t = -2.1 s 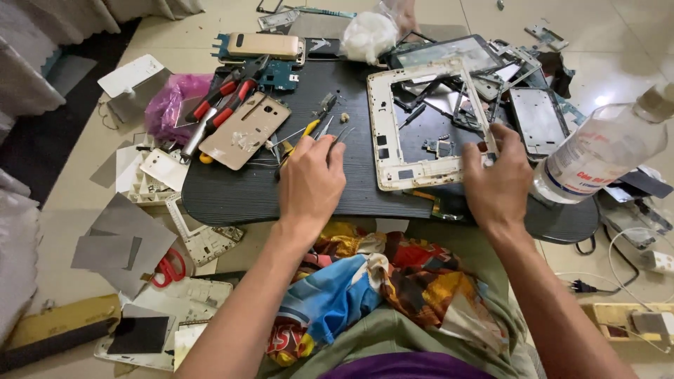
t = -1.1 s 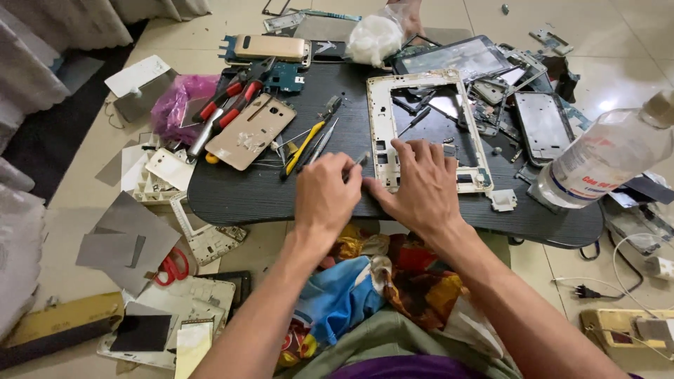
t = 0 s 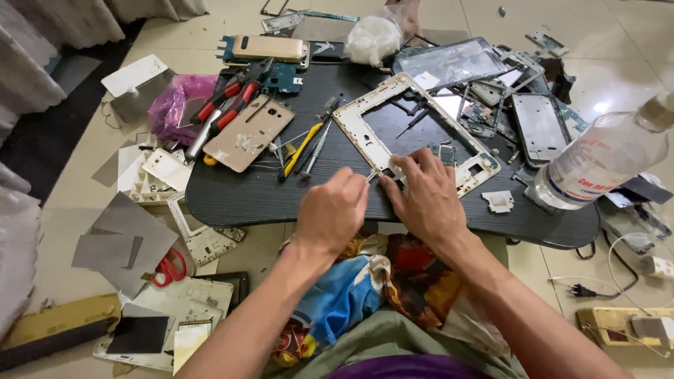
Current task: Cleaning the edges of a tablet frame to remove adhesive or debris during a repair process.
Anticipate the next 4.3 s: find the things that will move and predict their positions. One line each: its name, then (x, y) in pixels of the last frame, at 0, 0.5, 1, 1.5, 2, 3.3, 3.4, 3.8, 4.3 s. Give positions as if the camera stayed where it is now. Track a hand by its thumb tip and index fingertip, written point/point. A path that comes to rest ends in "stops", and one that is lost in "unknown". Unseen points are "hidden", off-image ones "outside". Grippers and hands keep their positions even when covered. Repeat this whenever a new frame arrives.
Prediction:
thin metal scraper tool: (370, 178) (361, 171) (360, 173) (361, 173) (368, 178) (351, 163) (357, 164) (363, 169) (358, 162)
left hand: (367, 185)/(364, 189) (362, 174)/(361, 183) (360, 176)/(357, 183) (361, 177)/(358, 186) (366, 182)/(363, 188) (353, 169)/(350, 177) (357, 170)/(355, 176) (362, 174)/(356, 180) (357, 168)/(352, 174)

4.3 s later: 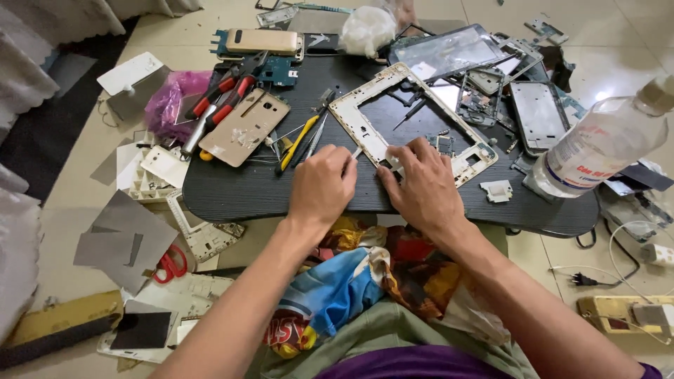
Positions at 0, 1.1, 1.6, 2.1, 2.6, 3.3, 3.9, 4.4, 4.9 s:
thin metal scraper tool: (354, 156) (356, 162) (353, 165) (366, 166) (369, 169) (363, 162) (372, 168) (375, 172) (370, 168)
left hand: (353, 162)/(348, 168) (355, 166)/(349, 172) (356, 166)/(355, 166) (364, 171)/(364, 170) (367, 174)/(368, 173) (363, 169)/(363, 168) (369, 174)/(368, 171) (373, 177)/(374, 177) (367, 174)/(368, 171)
right hand: (381, 167)/(391, 153) (381, 168)/(391, 154) (394, 168)/(402, 143) (388, 170)/(397, 148) stops

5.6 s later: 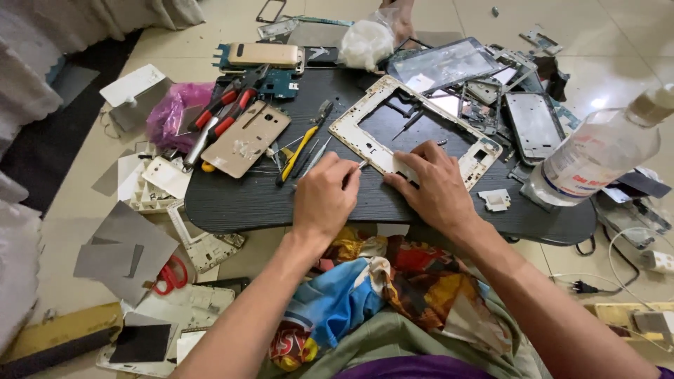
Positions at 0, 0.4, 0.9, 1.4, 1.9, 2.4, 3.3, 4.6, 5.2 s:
thin metal scraper tool: (359, 167) (363, 168) (360, 166) (360, 167) (359, 166) (358, 166) (374, 178) (351, 165) (352, 162)
left hand: (357, 174)/(358, 171) (361, 177)/(361, 175) (359, 174)/(360, 174) (359, 175)/(360, 173) (357, 174)/(357, 173) (356, 174)/(357, 172) (372, 185)/(372, 179) (349, 170)/(350, 167) (352, 170)/(353, 167)
right hand: (387, 177)/(396, 156) (389, 177)/(396, 156) (388, 176)/(396, 155) (387, 177)/(396, 156) (387, 176)/(395, 156) (386, 177)/(395, 157) (393, 176)/(397, 172) (391, 175)/(396, 157) (392, 177)/(397, 160)

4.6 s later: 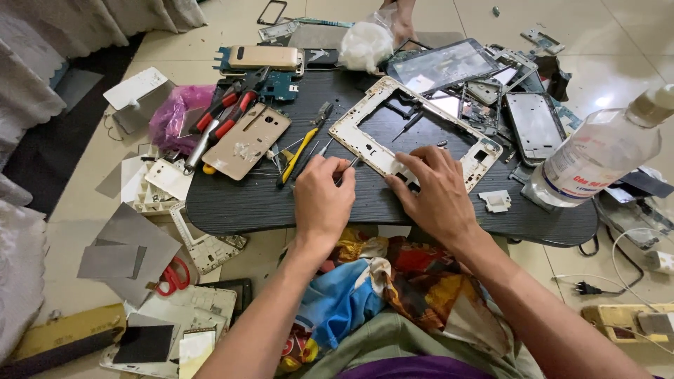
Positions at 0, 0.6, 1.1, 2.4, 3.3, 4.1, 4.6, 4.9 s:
thin metal scraper tool: (351, 165) (352, 162) (353, 165) (365, 178) (359, 167) stops
clear plastic alcohol bottle: (593, 157) (593, 157) (593, 157) (593, 157) (592, 146) (443, 152) (436, 154) (436, 153)
left hand: (349, 171)/(350, 168) (352, 170)/(353, 167) (354, 173)/(353, 168) (362, 185)/(362, 179) (355, 173)/(353, 176) stops
right hand: (391, 175)/(397, 156) (392, 176)/(397, 160) (390, 180)/(402, 152) (377, 174)/(382, 168) (533, 151)/(634, 141) (456, 174)/(453, 125) (453, 176)/(443, 128) (454, 177)/(445, 128)

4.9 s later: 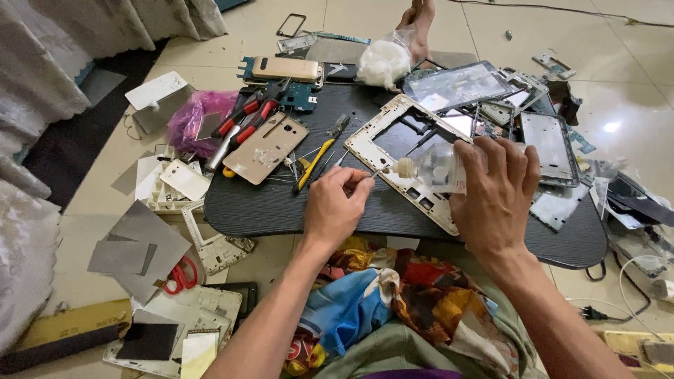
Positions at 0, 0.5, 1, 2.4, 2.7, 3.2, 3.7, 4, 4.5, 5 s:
clear plastic alcohol bottle: (451, 168) (470, 154) (581, 163) (600, 180) stops
right hand: (467, 193)/(461, 145) (457, 170)/(492, 127) (537, 165)/(604, 162) (396, 189)/(411, 170) (399, 187)/(408, 173) (401, 188)/(409, 174) (409, 194)/(417, 178) (401, 191)/(412, 175) stops

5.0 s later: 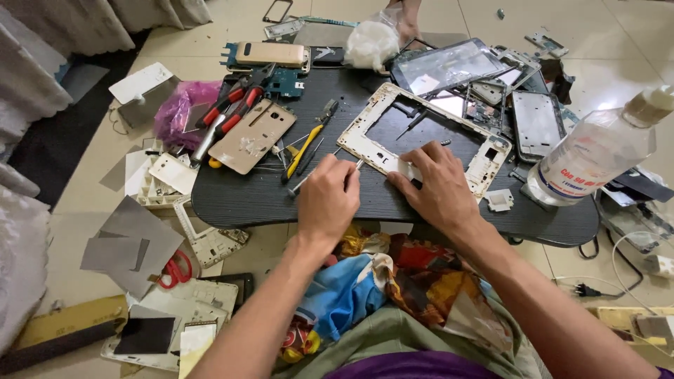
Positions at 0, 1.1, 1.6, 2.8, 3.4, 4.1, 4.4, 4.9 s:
thin metal scraper tool: (357, 166) (358, 168) (371, 174) (359, 166) (364, 167) stops

